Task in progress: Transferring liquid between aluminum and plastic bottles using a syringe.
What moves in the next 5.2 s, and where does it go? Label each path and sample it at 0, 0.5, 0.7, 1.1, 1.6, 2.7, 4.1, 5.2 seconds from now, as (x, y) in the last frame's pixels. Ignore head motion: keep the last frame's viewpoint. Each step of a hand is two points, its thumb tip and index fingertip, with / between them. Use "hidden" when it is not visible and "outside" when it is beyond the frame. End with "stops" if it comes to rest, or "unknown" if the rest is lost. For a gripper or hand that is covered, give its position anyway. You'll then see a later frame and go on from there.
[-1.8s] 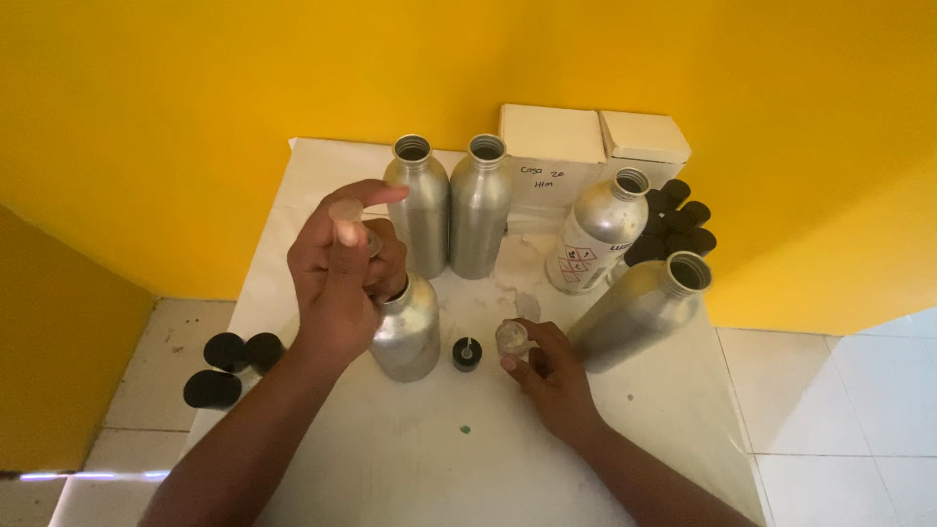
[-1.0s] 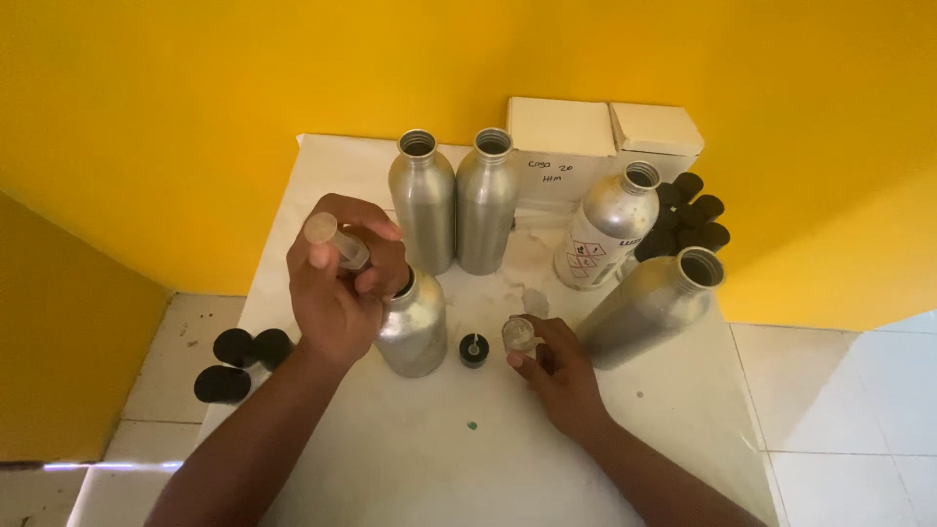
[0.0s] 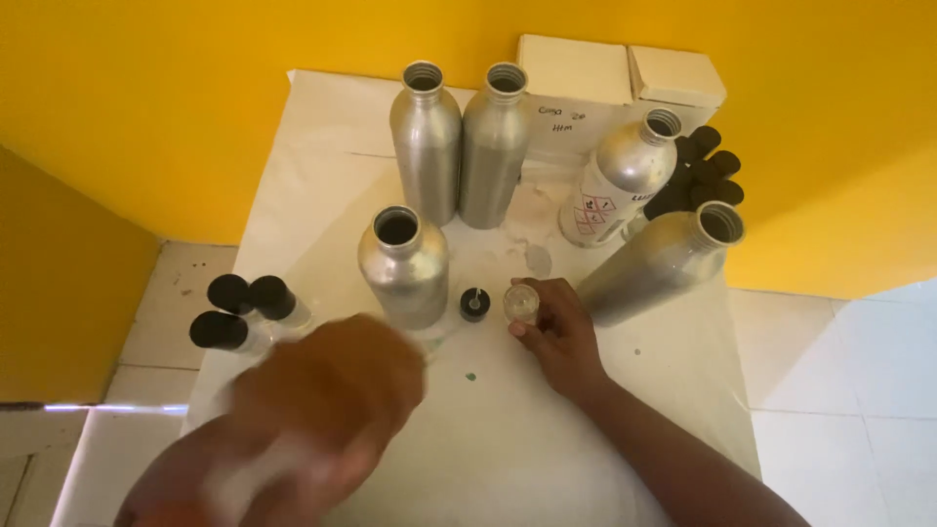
clear plastic syringe: (300, 432) (386, 314) (395, 316) (404, 320) (389, 316) (257, 246) (384, 191) (378, 173)
small clear plastic bottle: (521, 305) (515, 314) (513, 315) (513, 324) (510, 323) (529, 306) (541, 295) (532, 300)
left hand: (416, 392)/(385, 421) (318, 301)/(427, 319) (326, 304)/(436, 321) (337, 298)/(427, 332) (341, 288)/(415, 330) (191, 278)/(234, 229) (375, 165)/(405, 177) (351, 146)/(409, 110)
right hand: (512, 325)/(515, 284) (503, 330)/(507, 287) (504, 332)/(506, 288) (501, 342)/(502, 296) (501, 341)/(501, 296) (521, 326)/(520, 287) (555, 285)/(534, 269) (530, 302)/(526, 275)

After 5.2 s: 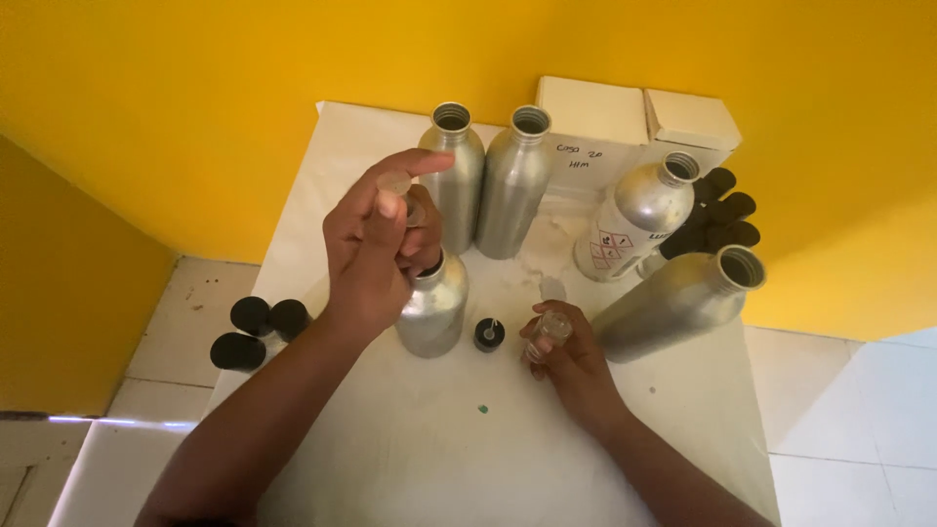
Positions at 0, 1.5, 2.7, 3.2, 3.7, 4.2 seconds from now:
clear plastic syringe: (411, 214) (438, 336) (514, 359) (509, 357) (473, 344) (476, 343)
small clear plastic bottle: (546, 334) (530, 350) hidden hidden (530, 363) (532, 361)
left hand: (389, 191)/(442, 157) (376, 301)/(486, 339) (512, 351)/(544, 317) (519, 351)/(538, 371) (459, 313)/(463, 346) (485, 296)/(465, 350)
right hand: (544, 336)/(540, 309) (510, 363)/(511, 321) (512, 379)/(510, 345) (504, 381)/(525, 371) (507, 375)/(511, 360) (509, 374)/(512, 361)

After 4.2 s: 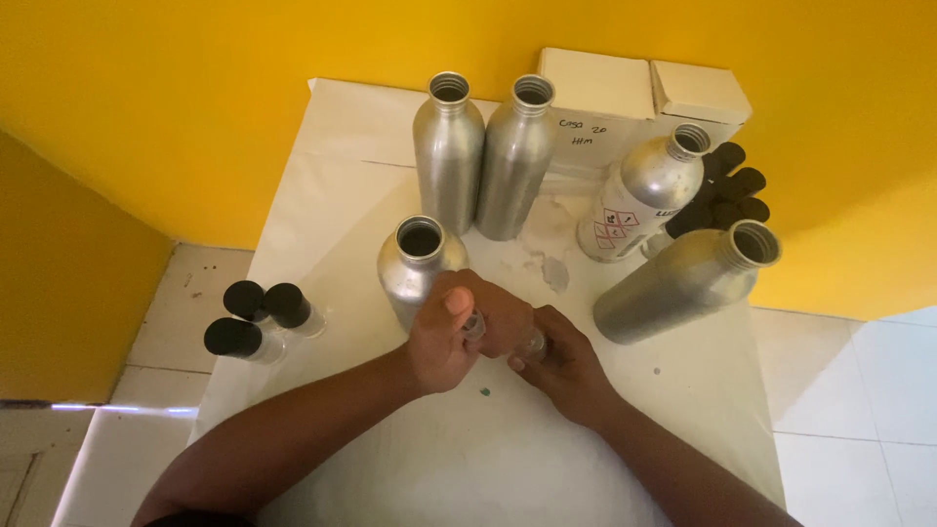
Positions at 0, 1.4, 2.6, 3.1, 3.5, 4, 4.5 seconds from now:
clear plastic syringe: (476, 326) (383, 201) (414, 194) (337, 215) (312, 326) (438, 303) (436, 311)
left hand: (484, 278)/(464, 334) (343, 176)/(372, 158) (393, 178)/(443, 155) (312, 215)/(330, 189) (200, 332)/(325, 314) (402, 260)/(463, 306) (400, 271)/(459, 314)

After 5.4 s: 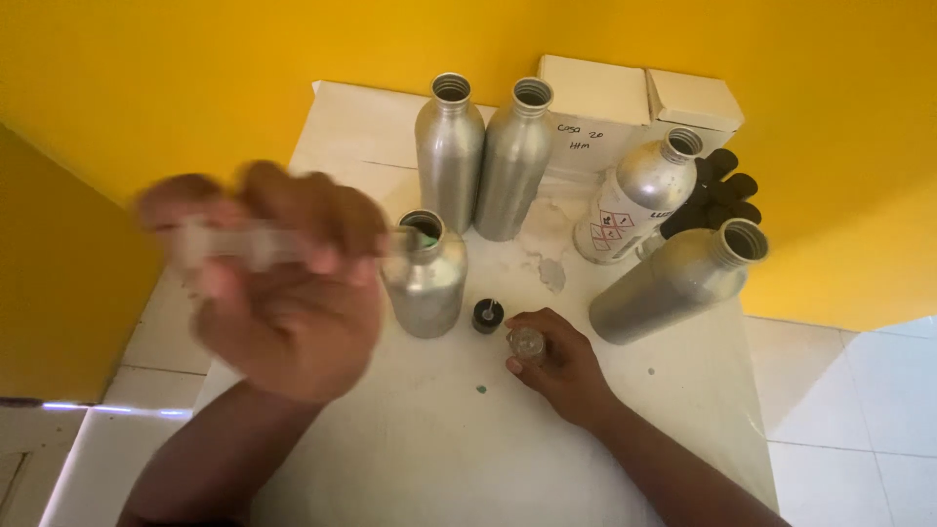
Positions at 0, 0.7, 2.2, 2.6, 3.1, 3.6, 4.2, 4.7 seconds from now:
clear plastic syringe: (278, 244) (412, 202) (394, 174) (349, 182) (298, 380) (435, 311) (441, 308) (451, 321)
left hand: (228, 261)/(235, 218) (406, 175)/(398, 164) (372, 153)/(421, 133) (301, 198)/(349, 157) (231, 361)/(302, 398) (411, 270)/(451, 302) (405, 256)/(456, 294) (408, 267)/(461, 303)

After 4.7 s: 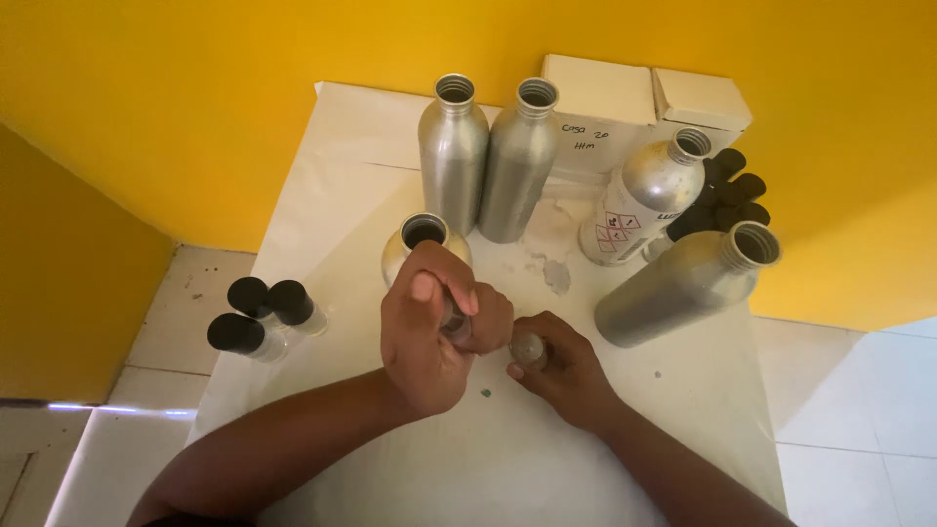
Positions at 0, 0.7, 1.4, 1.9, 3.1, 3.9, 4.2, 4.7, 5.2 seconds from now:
clear plastic syringe: (457, 328) (243, 266) (414, 190) (419, 177) (415, 350) (467, 307) (469, 313) (449, 323) (449, 323)
left hand: (413, 273)/(467, 310) (229, 273)/(169, 241) (402, 167)/(418, 171) (405, 159)/(435, 163) (443, 495)/(405, 482) (446, 270)/(488, 302) (443, 274)/(491, 311) (426, 286)/(473, 321) (423, 287)/(471, 318)
right hand: (508, 362)/(512, 344) (511, 365)/(508, 331) (510, 365)/(507, 331) (511, 367)/(508, 331) (514, 362)/(511, 329) (514, 362)/(513, 333) (508, 371)/(505, 337) (516, 383)/(512, 348) (515, 381)/(509, 346)

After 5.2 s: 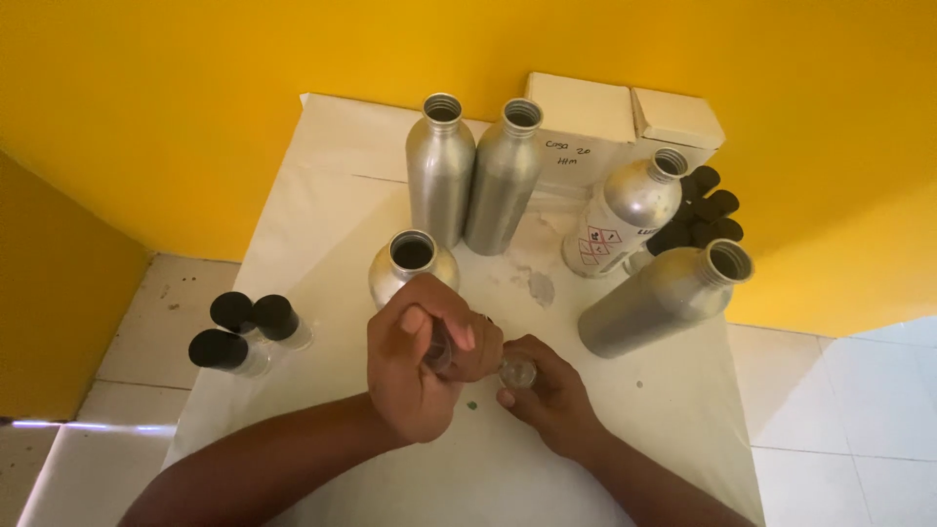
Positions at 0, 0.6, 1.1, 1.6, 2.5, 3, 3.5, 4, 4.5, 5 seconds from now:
clear plastic syringe: (438, 351) (305, 306) (268, 331) (402, 233) (409, 212) (410, 201) (323, 216) (444, 330) (462, 332) (449, 324)
small clear plastic bottle: (517, 372) (517, 369) (520, 364) (518, 363) (517, 364) (518, 362) (517, 359) (524, 353) (521, 352) (521, 362)
left hand: (412, 315)/(459, 345) (250, 331)/(314, 293) (282, 342)/(219, 315) (389, 226)/(377, 213) (399, 191)/(438, 186) (392, 188)/(436, 174) (284, 210)/(295, 170) (395, 295)/(455, 350) (445, 289)/(483, 352) (420, 281)/(462, 341)
right hand: (502, 397)/(497, 362) (498, 386)/(501, 354) (500, 382)/(503, 351) (498, 381)/(500, 348) (498, 381)/(500, 348) (498, 382)/(501, 348) (500, 375)/(501, 344) (500, 363)/(508, 338) (499, 364)/(508, 345) (502, 382)/(505, 349)

